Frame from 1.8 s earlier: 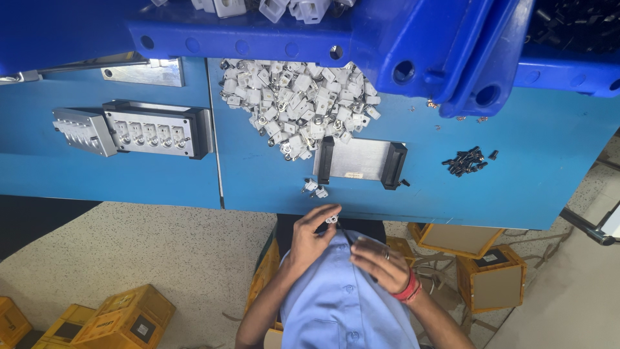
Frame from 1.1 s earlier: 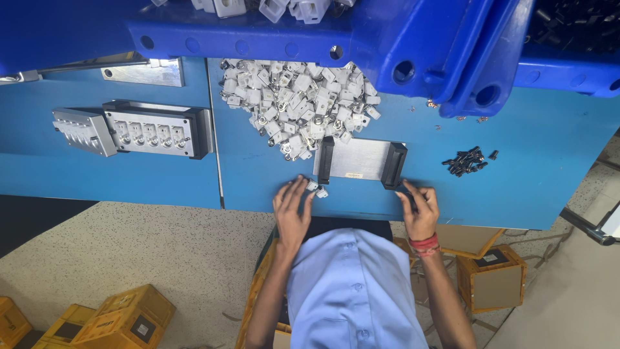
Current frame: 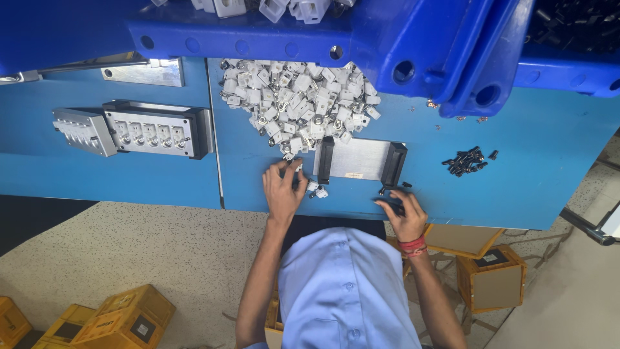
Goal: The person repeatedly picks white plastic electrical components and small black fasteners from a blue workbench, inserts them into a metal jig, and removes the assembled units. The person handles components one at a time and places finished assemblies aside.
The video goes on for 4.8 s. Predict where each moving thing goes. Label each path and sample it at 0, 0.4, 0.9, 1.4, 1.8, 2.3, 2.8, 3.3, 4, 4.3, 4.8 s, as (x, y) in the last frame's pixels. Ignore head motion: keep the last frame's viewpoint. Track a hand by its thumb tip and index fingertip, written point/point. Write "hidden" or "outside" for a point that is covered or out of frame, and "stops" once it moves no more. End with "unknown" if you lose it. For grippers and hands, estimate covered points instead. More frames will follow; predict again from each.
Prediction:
small black screwdriver: (395, 206) hidden hidden hidden (354, 251) (341, 243) (390, 218) (428, 199) (350, 231) (348, 225) (351, 234)
white plastic component: (297, 168) (317, 205) (334, 222) (331, 221) (328, 222) (320, 217) (298, 199) (297, 181) stops
white plastic component: hidden (288, 156) (288, 156) (288, 156) (288, 156) (288, 156) (288, 156) (288, 156) (326, 219) (331, 225) (328, 214)
small black fastener: (407, 184) (407, 184) (407, 184) (407, 184) (407, 184) (407, 184) (407, 184) (407, 184) (364, 199) (347, 205) (318, 215)
left hand: (300, 171)/(298, 159) (318, 210)/(320, 196) (336, 230)/(339, 210) (337, 223)/(337, 208) (330, 225)/(335, 209) (325, 223)/(330, 207) (298, 204)/(303, 188) (300, 164)/(283, 161) (327, 221)/(329, 206) (327, 227)/(333, 214) (332, 218)/(335, 205)
right hand: (379, 201)/(392, 193) (367, 214)/(363, 207) (340, 231)/(346, 221) (370, 243)/(361, 232) (353, 260)/(347, 249) (345, 264)/(341, 253) (361, 247)/(358, 241) (409, 195)/(420, 183) (339, 230)/(339, 220) (332, 226)/(339, 220) (360, 248)/(355, 241)

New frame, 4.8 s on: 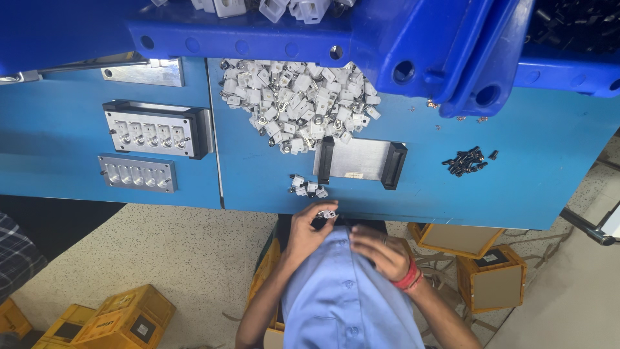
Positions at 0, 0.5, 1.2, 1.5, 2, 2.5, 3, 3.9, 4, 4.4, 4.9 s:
metal jig plate with five slots: (138, 174) (138, 174) (138, 174) (138, 174) (138, 174) (155, 180) (357, 179) (361, 168) stops
small black screwdriver: (352, 235) (355, 245) (329, 256) (312, 250) (298, 226) (350, 228) (422, 238) (398, 204) (385, 205) (340, 207) hidden
white plastic component: (297, 181) (297, 181) (297, 181) (297, 181) (297, 181) (297, 181) (297, 181) (297, 181) (297, 181) (294, 181) (285, 192)
white plastic component: (328, 214) (329, 217) (307, 214) (296, 213) (284, 218) (341, 216) (414, 224) (388, 171) stops
white plastic component: (322, 193) (322, 193) (322, 193) (322, 193) (322, 193) (322, 193) (322, 193) (322, 193) (322, 193) (331, 200) (340, 166)
small black fastener: (319, 215) (320, 219) (298, 214) hidden hidden hidden hidden hidden hidden hidden hidden
left hand: (332, 219)/(336, 205) (331, 221)/(336, 207) (309, 218)/(316, 205) (298, 220)/(303, 206) (261, 238)/(270, 207) (166, 199)/(159, 169) (342, 199)/(360, 156) (291, 201)/(291, 180) (291, 199)/(292, 178) (298, 195)/(293, 175) (288, 200)/(283, 183)
right hand: (360, 248)/(355, 241) (354, 252)/(347, 242) (324, 254)/(320, 243) (307, 246)/(302, 235) (283, 227)/(287, 210) (338, 223)/(343, 210) (408, 227)/(417, 217) (374, 197)/(386, 185) (348, 211)/(357, 196) (329, 205)/(336, 192) (339, 179)/(344, 160)

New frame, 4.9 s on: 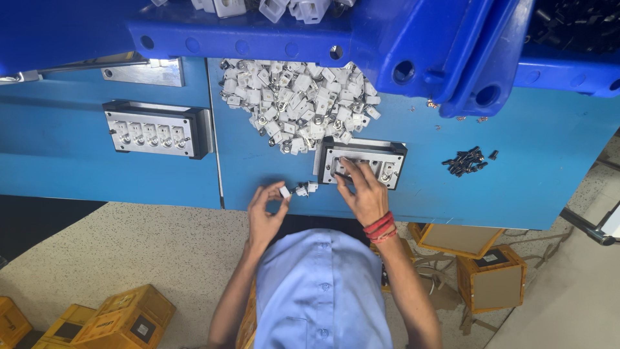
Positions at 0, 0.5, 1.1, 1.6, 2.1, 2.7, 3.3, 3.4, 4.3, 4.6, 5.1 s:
metal jig plate with five slots: (361, 168) (361, 168) (361, 168) (361, 168) (361, 168) (361, 168) (361, 168) (361, 168) (352, 209) (153, 187) (87, 139)
white plastic component: (301, 191) (301, 191) (299, 195) (350, 200) (363, 168) (363, 168) (363, 168) (363, 168) (350, 210) hidden hidden
white plastic component: (285, 192) (332, 220) (349, 167) (349, 167) (349, 167) (349, 167) (349, 167) (349, 167) (336, 201) hidden hidden
white plastic component: (388, 171) (388, 171) (388, 171) (388, 171) (388, 171) (388, 171) (388, 171) (388, 171) (377, 227) hidden hidden
white plastic component: (312, 187) (312, 187) (312, 187) (312, 187) (324, 204) (375, 169) (375, 168) (375, 168) (363, 219) hidden hidden
white plastic component: (340, 166) (337, 167) (337, 167) (337, 167) (337, 167) (337, 167) (337, 167) (337, 167) (323, 193) hidden hidden
left hand: (288, 200)/(283, 183) (325, 229)/(326, 203) (299, 202)/(296, 191) (330, 216)/(323, 198) (330, 209)/(326, 194) (348, 169)/(346, 159) (360, 195)/(359, 180) (356, 201)/(355, 189) (346, 233)/(344, 207) (162, 201)/(152, 184) (95, 150)/(101, 143)
right hand: (338, 179)/(343, 159) (331, 226)/(334, 209) (345, 196)/(356, 171) (346, 208)/(354, 192) (347, 216)/(357, 194) (371, 182)/(387, 160) (371, 179)/(386, 164) (371, 177)/(387, 161) (394, 187)/(403, 188) stops

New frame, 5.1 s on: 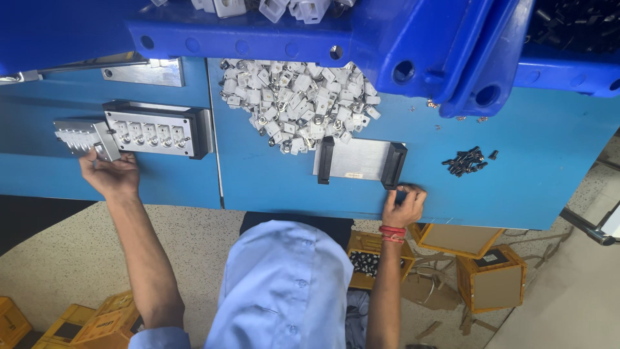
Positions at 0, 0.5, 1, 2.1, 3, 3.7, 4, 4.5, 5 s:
small black screwdriver: (400, 197) (397, 198) hidden hidden (447, 202) (446, 205) (444, 210) (442, 222) (438, 235)
left hand: (94, 150)/(100, 142) (175, 177)/(174, 172) (314, 196)/(309, 190) (471, 151)/(496, 119) (297, 144)/(256, 122) unknown
right hand: (392, 186)/(401, 189) (392, 187)/(400, 189) (402, 197)/(402, 189) (443, 196)/(447, 191) (443, 188)/(448, 185) (444, 194)/(449, 188) (447, 160)/(452, 152) (452, 176)/(449, 176) (416, 224)/(419, 219)

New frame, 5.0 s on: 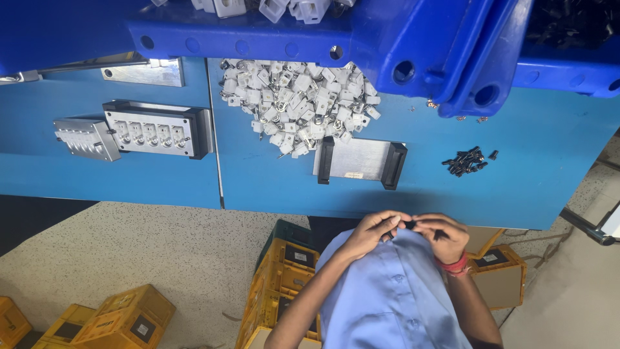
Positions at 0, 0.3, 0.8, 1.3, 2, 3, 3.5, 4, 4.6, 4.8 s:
small black screwdriver: (439, 236) (434, 246) (421, 253) (435, 206) (493, 176) (454, 201) (449, 220) (443, 241) (453, 193) (527, 134)
handful of black fasteners: (389, 234) (385, 226) (396, 225) (387, 219) (387, 216) (391, 219) (395, 213) (400, 224) (390, 217) (381, 219)
small black fastener: (410, 225) hidden hidden hidden (419, 183) stops
small black fastener: hidden hidden hidden hidden hidden hidden hidden (422, 230) (429, 186) (428, 186)
left hand: (396, 219)/(407, 220) (398, 233)/(400, 224) (417, 232)/(409, 229) (404, 218)/(399, 218) (405, 218)/(406, 217) (400, 213)/(400, 209) (410, 214)/(411, 210) (417, 226)/(420, 225) (405, 214)/(406, 208) (398, 220)/(399, 212)
right hand: (416, 225)/(419, 220) (414, 238)/(422, 230) (417, 237)/(425, 231) (417, 208)/(423, 195) (477, 162)/(478, 156) (430, 194)/(444, 182) (540, 67)/(540, 76) (426, 226)/(432, 223) (435, 186)/(441, 176) (516, 119)/(514, 115)

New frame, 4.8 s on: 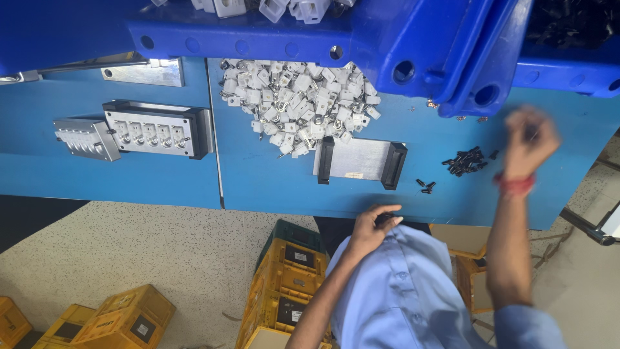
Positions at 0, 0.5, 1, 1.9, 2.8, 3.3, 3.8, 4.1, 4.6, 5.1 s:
small black screwdriver: (530, 133) (480, 185) (437, 230) (495, 135) (419, 243) (425, 251) (431, 237) (427, 198) (412, 212) (394, 228)
handful of black fasteners: (384, 218) (386, 216) (397, 229) (377, 220) (384, 226) (385, 228) hidden hidden hidden hidden
small black fastener: hidden hidden (420, 230) (407, 194) stops
small black fastener: hidden hidden hidden hidden hidden (409, 230) (413, 206) (415, 192) stops
left hand: (400, 220)/(401, 211) (407, 219)/(407, 210) (417, 236)/(418, 231) (388, 216)/(391, 211) (400, 228)/(404, 224) (405, 236)/(405, 228) (412, 252)/(405, 244) (401, 210)/(399, 202) (391, 219)/(393, 212) (384, 220)/(386, 216)
right hand: (519, 117)/(517, 114) (548, 69)/(546, 65) (418, 239)/(425, 232) (481, 123)/(482, 121) (409, 233)/(409, 226) (412, 238)/(416, 231) (420, 250)/(413, 235) (416, 205)/(420, 190) (471, 62)/(471, 57) (391, 229)/(392, 217)

